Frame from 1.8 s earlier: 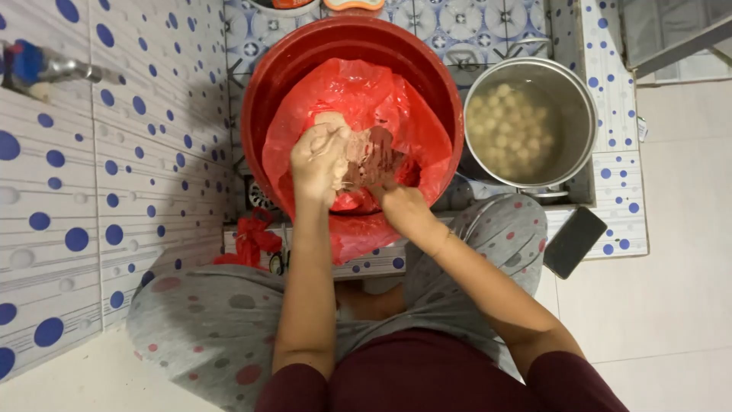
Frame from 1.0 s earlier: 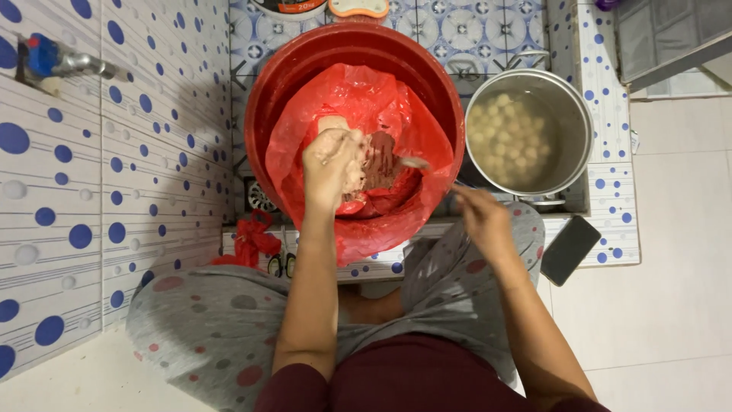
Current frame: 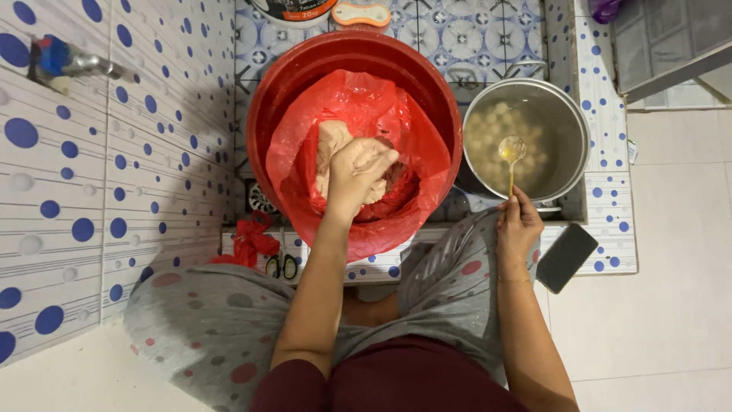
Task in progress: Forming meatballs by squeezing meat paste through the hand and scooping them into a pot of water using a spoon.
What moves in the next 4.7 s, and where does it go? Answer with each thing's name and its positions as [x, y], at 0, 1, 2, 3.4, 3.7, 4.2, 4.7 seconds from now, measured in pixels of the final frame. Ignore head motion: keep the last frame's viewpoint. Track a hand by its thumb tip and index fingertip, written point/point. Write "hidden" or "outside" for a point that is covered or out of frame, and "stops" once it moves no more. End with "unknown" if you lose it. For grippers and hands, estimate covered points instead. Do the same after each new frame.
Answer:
gold metal spoon: [511, 165] [512, 164] [403, 152] [540, 142] [517, 134] [405, 202] [408, 193]
left hand: [394, 154]/[385, 150] [398, 167]/[384, 157] [402, 163]/[390, 164] [374, 166]/[369, 170] [384, 155]/[377, 162] [406, 164]/[391, 153] [391, 151]/[388, 146]
right hand: [514, 196]/[512, 186] [514, 195]/[513, 184] [444, 197]/[429, 181] [549, 160]/[545, 155] [530, 162]/[525, 158] [435, 217]/[424, 211] [443, 211]/[432, 206]

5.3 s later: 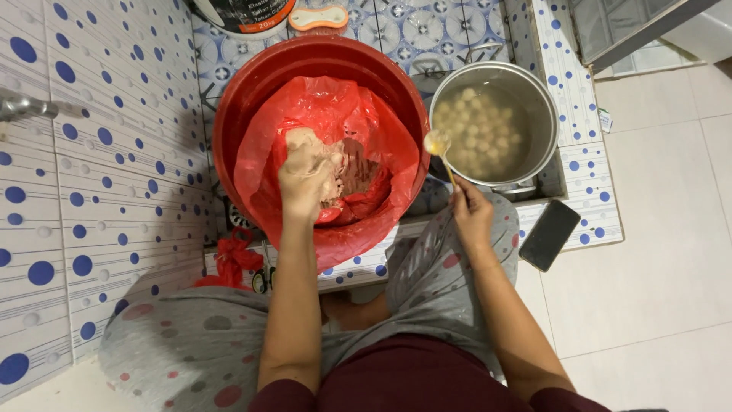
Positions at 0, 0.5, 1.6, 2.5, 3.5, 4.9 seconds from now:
left hand: [337, 159]/[315, 164] [320, 155]/[321, 164] [347, 161]/[334, 155] [356, 164]/[340, 155] [346, 158]/[340, 166] [346, 156]/[341, 165]

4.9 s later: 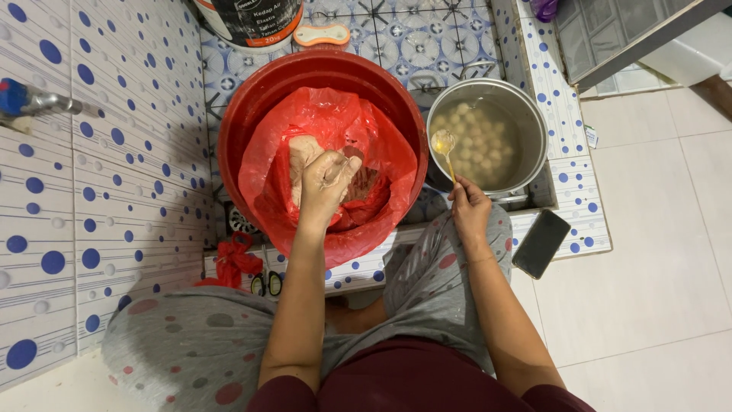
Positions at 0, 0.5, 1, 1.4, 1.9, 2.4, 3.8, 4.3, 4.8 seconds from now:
gold metal spoon: [447, 157] [446, 157] [447, 156] [448, 156] [450, 156] [450, 156] [449, 153] [453, 153] [411, 143]
handful of pale meat paste: [333, 171] [333, 171] [333, 172] [334, 168] [326, 173] [325, 168] [312, 173] [313, 174] [320, 172]
left hand: [355, 155]/[349, 163] [356, 156]/[350, 166] [354, 156]/[345, 168] [353, 155]/[345, 157] [353, 175]/[335, 172] [336, 141]/[335, 148] [324, 160]/[326, 161] [344, 171]/[333, 166] [348, 171]/[336, 160]
right hand: [458, 184]/[455, 174] [457, 184]/[455, 174] [458, 183]/[455, 175] [458, 184]/[455, 175] [460, 183]/[458, 174] [459, 182]/[457, 173] [460, 179]/[458, 170] [462, 179]/[460, 170] [438, 175]/[431, 163]

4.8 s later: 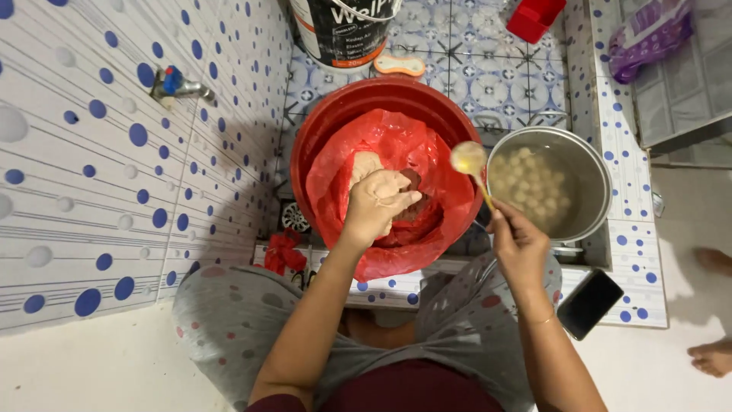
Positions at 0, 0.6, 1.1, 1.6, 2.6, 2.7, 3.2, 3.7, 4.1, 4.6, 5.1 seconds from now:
gold metal spoon: [477, 177] [409, 184] [411, 208] [551, 178] [417, 231] [410, 231] [424, 221] [498, 206] [523, 202] stops
handful of pale meat paste: [387, 189] [377, 194] [374, 206] [377, 197] [385, 190] [390, 194] [394, 200] [372, 193] stops
pale meatball: [377, 186] [376, 189] [397, 199] [541, 167] hidden hidden hidden hidden hidden hidden hidden
left hand: [414, 193]/[404, 181] [403, 195]/[393, 184] [390, 203]/[391, 198] [385, 200]/[385, 198] [413, 192]/[399, 191] [417, 204]/[405, 189] [416, 193]/[417, 193] [390, 172]/[380, 178] [412, 190]/[396, 185] [394, 176]/[387, 171] [410, 190]/[393, 196]
right hand: [499, 213]/[494, 200] [442, 220]/[430, 207] [443, 231]/[432, 224] [566, 196]/[562, 191] [447, 248]/[437, 245] [442, 246]/[431, 242] [455, 232]/[445, 227] [517, 232]/[512, 223] [526, 232]/[524, 222] stops

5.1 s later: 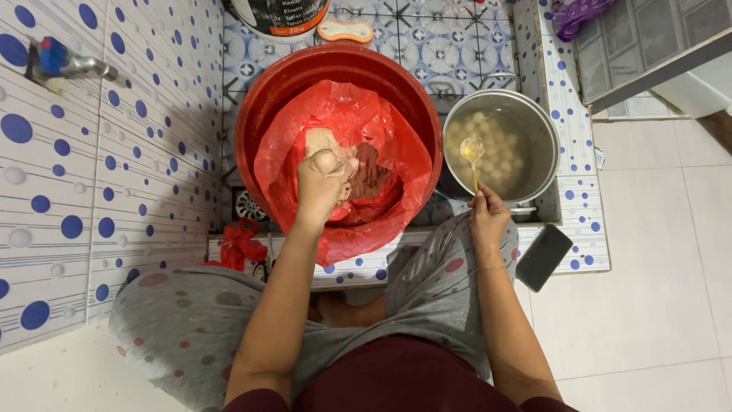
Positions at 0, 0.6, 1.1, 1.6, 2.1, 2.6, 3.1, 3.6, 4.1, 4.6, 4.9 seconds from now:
gold metal spoon: [474, 165] [474, 165] [475, 164] [473, 164] [474, 164] [475, 164] [475, 164] [475, 166] [448, 147] [385, 166] [376, 176]
handful of pale meat paste: [327, 165] [338, 167] [340, 164] [340, 170] [342, 169] [343, 170] [345, 173] [344, 175] [350, 171] [350, 179] [348, 180]
left hand: [364, 163]/[346, 171] [369, 167]/[355, 157] [366, 155]/[351, 169] [363, 175]/[356, 167] [364, 158]/[353, 169] [367, 176]/[355, 171] [372, 164]/[363, 172] [373, 174]/[359, 182] [386, 174]/[372, 156] [384, 181]/[371, 185] [378, 181]/[373, 176]
right hand: [479, 191]/[477, 183] [480, 192]/[478, 184] [480, 191]/[478, 183] [480, 191]/[478, 183] [480, 192]/[478, 184] [480, 192]/[477, 183] [481, 192]/[479, 183] [480, 193]/[478, 185] [469, 185]/[465, 173] [425, 207]/[412, 195] [409, 213]/[396, 200]

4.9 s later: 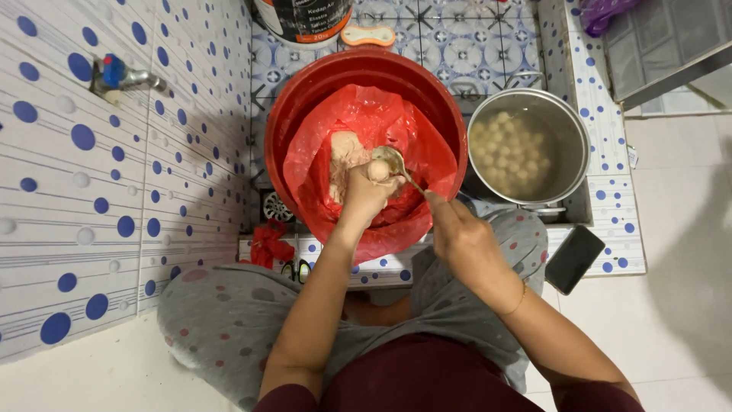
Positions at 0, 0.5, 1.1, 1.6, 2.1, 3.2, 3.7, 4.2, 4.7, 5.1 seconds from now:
gold metal spoon: [405, 175] [455, 175] [528, 147] [526, 140] [514, 145] stops
handful of pale meat paste: [375, 180] [365, 184] [361, 183] [349, 179] [364, 179] [361, 185] [362, 188] [375, 190] [368, 168] [341, 143]
pale meatball: [379, 171] [439, 157] [517, 143] hidden hidden hidden hidden hidden hidden hidden
left hand: [404, 181]/[399, 176] [375, 186]/[377, 184] [370, 189]/[367, 192] [364, 175]/[359, 175] [377, 183]/[376, 184] [370, 199]/[367, 185] [375, 201]/[366, 193] [396, 218]/[376, 219] [384, 188]/[376, 176] [333, 128]/[340, 128]
right hand: [438, 212]/[425, 199] [483, 199]/[475, 205] [539, 159]/[537, 156] [539, 159]/[533, 155] [520, 173]/[516, 166] [517, 172]/[513, 165] stops

